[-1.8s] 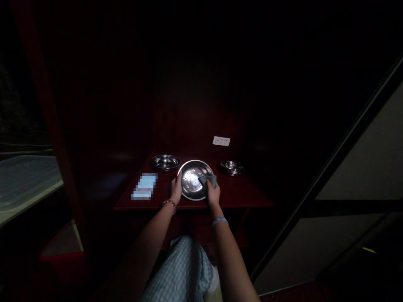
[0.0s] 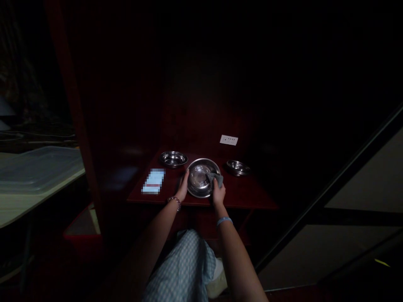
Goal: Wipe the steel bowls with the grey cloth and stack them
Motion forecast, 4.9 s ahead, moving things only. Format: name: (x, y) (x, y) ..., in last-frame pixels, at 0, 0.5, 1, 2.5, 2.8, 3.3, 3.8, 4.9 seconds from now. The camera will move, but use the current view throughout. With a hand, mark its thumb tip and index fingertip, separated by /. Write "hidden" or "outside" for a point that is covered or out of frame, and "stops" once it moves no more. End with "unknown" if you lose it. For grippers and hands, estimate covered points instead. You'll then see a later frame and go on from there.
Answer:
large steel bowl: (203, 178) (206, 180) (201, 179) hidden (203, 185) (201, 183) (204, 186) (203, 188)
grey cloth: (215, 179) (219, 180) (213, 182) (214, 179) (207, 179) (191, 184) (203, 190) (205, 189)
left hand: (188, 169)/(192, 168) (201, 178)/(196, 172) (190, 177)/(188, 173) unknown
right hand: (215, 177)/(214, 177) (218, 179)/(217, 178) (212, 181)/(212, 182) (212, 182)/(215, 175) (209, 183)/(211, 176) (192, 185)/(193, 181) (209, 192)/(207, 183) (211, 190)/(212, 181)

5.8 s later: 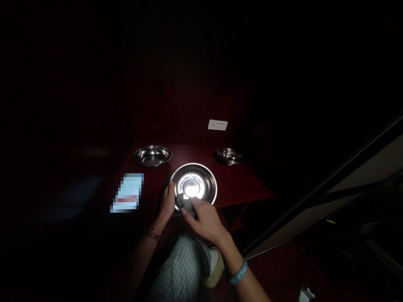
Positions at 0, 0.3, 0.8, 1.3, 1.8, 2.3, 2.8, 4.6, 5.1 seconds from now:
grey cloth: (185, 204) (192, 212) (194, 207) (183, 207) (210, 192) (183, 211) (198, 207) (212, 179) (187, 220)
right hand: (185, 210)/(184, 204) (195, 224)/(190, 206) (203, 228)/(193, 204) (188, 229)/(180, 204) (218, 211)/(209, 190) (190, 233)/(182, 208) (207, 225)/(198, 204) (214, 191)/(212, 175) (192, 241)/(185, 216)

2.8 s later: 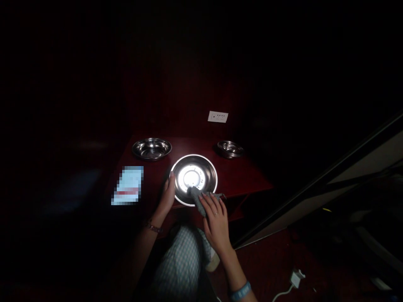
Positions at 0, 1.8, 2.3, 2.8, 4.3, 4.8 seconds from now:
grey cloth: (199, 199) (213, 171) (188, 211) (226, 208) (197, 215) (219, 182)
right hand: (208, 216)/(199, 196) (214, 183)/(212, 167) (193, 230)/(186, 207) (227, 220)/(229, 208) (209, 200)/(200, 202) (228, 180)/(216, 175)

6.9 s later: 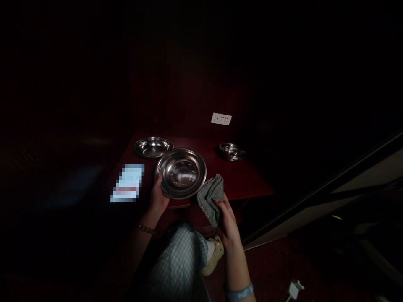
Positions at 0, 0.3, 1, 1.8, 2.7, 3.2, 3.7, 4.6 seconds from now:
grey cloth: (211, 198) (210, 182) (210, 184) (208, 183) (216, 188) (218, 184) (219, 180) (202, 178)
right hand: (214, 197)/(216, 186) (209, 184)/(220, 171) (213, 188)/(215, 180) (203, 190)/(203, 178) (220, 182)/(215, 181) (226, 178)/(217, 180) (222, 185)/(222, 182) (203, 176)/(203, 174)

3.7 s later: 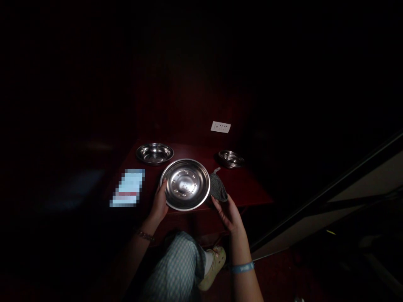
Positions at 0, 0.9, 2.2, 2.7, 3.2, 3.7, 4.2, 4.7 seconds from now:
large steel bowl: (185, 185) (184, 184) (187, 174) (189, 177) (190, 179) (198, 174) (193, 174) (189, 177)
grey cloth: (218, 187) (201, 184) (201, 180) (204, 182) (207, 181) (210, 181) (206, 181) (207, 181)
left hand: (166, 179)/(170, 176) (165, 177)/(171, 174) (181, 188)/(180, 180) (178, 188)/(175, 180) (181, 187)/(179, 180) (188, 189)/(178, 175) (189, 191)/(189, 183) (176, 185)/(174, 177)
right hand: (221, 191)/(220, 189) (202, 182)/(202, 180) (193, 183)/(195, 178) (196, 181)/(195, 182) (199, 181)/(197, 181) (203, 179)/(202, 177) (200, 179)/(198, 178) (200, 180)/(197, 180)

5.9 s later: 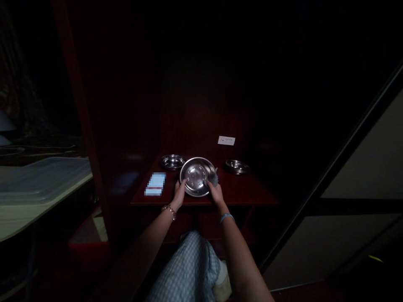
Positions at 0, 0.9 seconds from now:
left hand: (187, 178)/(187, 177) (197, 180)/(196, 175)

